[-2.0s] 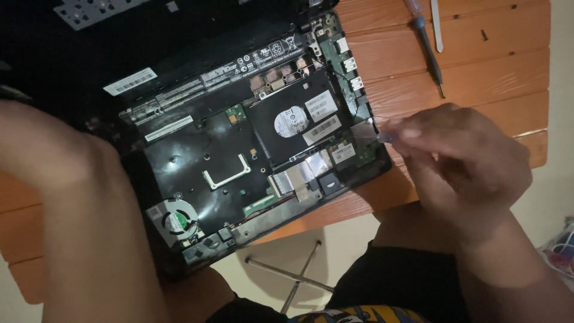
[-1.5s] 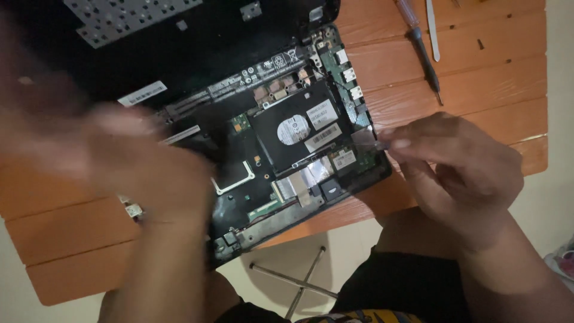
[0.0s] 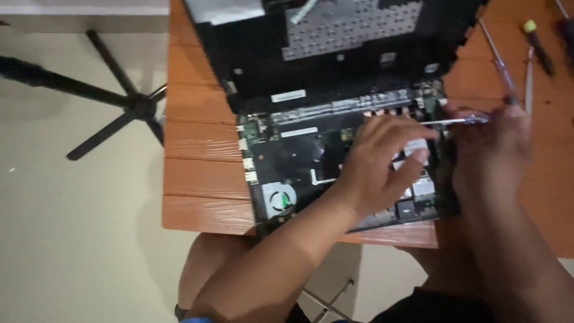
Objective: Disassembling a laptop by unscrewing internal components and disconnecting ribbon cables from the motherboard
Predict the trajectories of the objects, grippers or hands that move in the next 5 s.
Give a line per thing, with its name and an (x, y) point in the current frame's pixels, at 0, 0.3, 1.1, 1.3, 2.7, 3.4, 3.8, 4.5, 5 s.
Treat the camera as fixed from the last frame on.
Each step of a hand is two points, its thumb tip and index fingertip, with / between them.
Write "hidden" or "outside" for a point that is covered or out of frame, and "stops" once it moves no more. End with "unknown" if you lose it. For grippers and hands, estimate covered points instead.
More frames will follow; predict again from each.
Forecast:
open black laptop: (336, 121) (348, 114) (342, 102) (343, 103) (327, 112) stops
clear purple screwdriver: (462, 120) (458, 123) (455, 119) (454, 120) (480, 109) (489, 77) (483, 82) (482, 87) (473, 90)
left hand: (421, 151)/(433, 135) (234, 53)/(175, 40) (194, 41)/(232, 53) (191, 44)/(225, 57) (409, 89)/(427, 85) (388, 106)/(423, 81) (390, 109)/(424, 85) stops
right hand: (514, 108)/(496, 107) (512, 111)/(501, 117) (506, 102)/(494, 114) (508, 105)/(495, 116) (545, 97)/(531, 97) (533, 56)/(532, 60) (519, 63)/(518, 67) (511, 74)/(512, 77) (490, 84)/(488, 82)

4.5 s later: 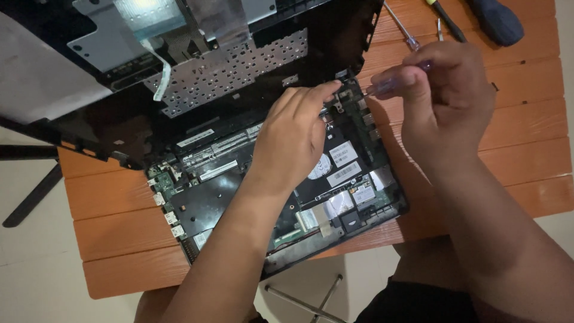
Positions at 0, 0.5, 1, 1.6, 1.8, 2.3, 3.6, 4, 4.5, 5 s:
clear purple screwdriver: (386, 85) (373, 94) (387, 102) (404, 82) (409, 85) (409, 76) (393, 83) (402, 77) (380, 84) (386, 83)
left hand: (312, 119)/(337, 87) (311, 119)/(335, 87) (354, 116)/(375, 105) (366, 101)/(363, 95) (369, 102)/(360, 100) (372, 106)/(371, 93) (373, 98)/(351, 104) (373, 98)/(355, 101) (368, 103)/(364, 88) (365, 106)/(364, 96)
right hand: (409, 68)/(414, 68) (391, 83)/(393, 78) (362, 99)/(358, 101) (372, 90)/(361, 76) (360, 93)/(368, 87) (368, 91)/(368, 83) (358, 92)/(368, 79) (361, 93)/(370, 66) (370, 86)/(365, 80) (370, 90)/(356, 78)

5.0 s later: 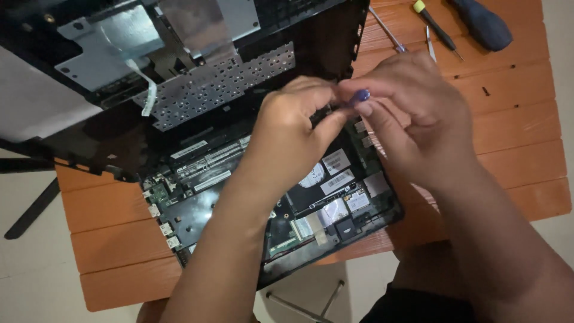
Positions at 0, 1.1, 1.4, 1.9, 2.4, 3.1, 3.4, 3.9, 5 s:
clear purple screwdriver: (357, 97) (424, 63) (505, 36) (409, 107) (514, 16) (422, 33) (423, 43) stops
clear purple screwdriver: (390, 35) (390, 35) (390, 35) (390, 35) (390, 35) (390, 35) (453, 2) (465, 39) (375, 65)
black precision screwdriver with blue cap: hidden (435, 108) (435, 108) (435, 108) (435, 108) hidden hidden hidden (439, 55)
left hand: (355, 112)/(354, 103) (310, 120)/(328, 113) (330, 128)/(336, 119) (340, 132)/(336, 125) (339, 132)/(336, 125) (342, 133)/(337, 124) (341, 132)/(336, 125) (326, 130)/(335, 115) (309, 121)/(333, 111)
right hand: (358, 97)/(345, 86) (470, 20)/(479, 17) (567, 11)/(567, 6) (392, 77)/(400, 56) (536, 11)/(554, 34) (406, 69)/(418, 58) (431, 49)/(442, 41) (416, 68)/(430, 86) (419, 76)/(425, 75)

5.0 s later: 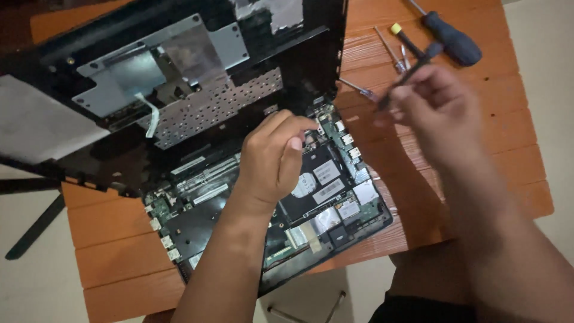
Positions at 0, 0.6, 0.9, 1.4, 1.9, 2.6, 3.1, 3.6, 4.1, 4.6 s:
black precision screwdriver with blue cap: (408, 74) (349, 99) (345, 102) (334, 115) (329, 117) (323, 115) (330, 125) (329, 116) (336, 113) (332, 117)
left hand: (294, 137)/(318, 126) (295, 135)/(314, 128) (295, 136)/(315, 129) (335, 126)/(339, 107) (332, 120)/(337, 112) (338, 116)/(332, 111) (342, 121)/(330, 125) (338, 119)/(331, 119) (341, 118)/(334, 115) (342, 120)/(332, 120)
right hand: (394, 93)/(399, 92) (346, 106)/(353, 105) (339, 112)/(339, 110) (333, 124)/(343, 128) (326, 123)/(333, 132) (327, 118)/(334, 120) (327, 121)/(332, 125) (323, 125)/(335, 126) (323, 121)/(336, 121) (332, 118)/(341, 128)

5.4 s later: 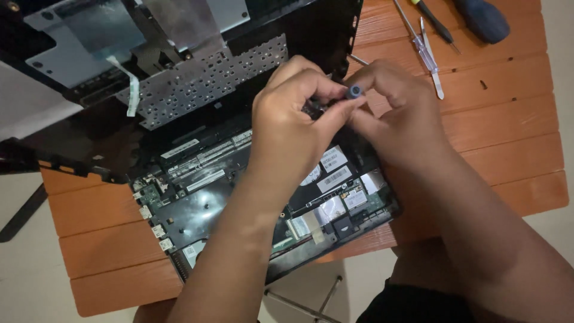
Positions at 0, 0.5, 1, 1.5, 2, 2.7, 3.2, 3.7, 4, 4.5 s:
black precision screwdriver with blue cap: (346, 95) (348, 96) (400, 52) (376, 70) (368, 76) (346, 94) (340, 92) (353, 88) (450, 37) (392, 90)
left hand: (361, 97)/(348, 99) (363, 96)/(343, 102) (304, 109)/(324, 110) (312, 113)/(324, 116) (305, 113)/(323, 106) (357, 96)/(339, 106) (352, 93)/(335, 105) (355, 103)/(348, 80) (273, 121)/(326, 91) (338, 128)/(318, 140)
right hand: (337, 100)/(349, 107) (346, 102)/(350, 107) (392, 54)/(385, 45) (366, 78)/(363, 68) (355, 88)/(349, 84) (336, 100)/(348, 105) (335, 101)/(341, 102) (350, 94)/(342, 96) (449, 37)/(440, 28) (398, 103)/(395, 92)

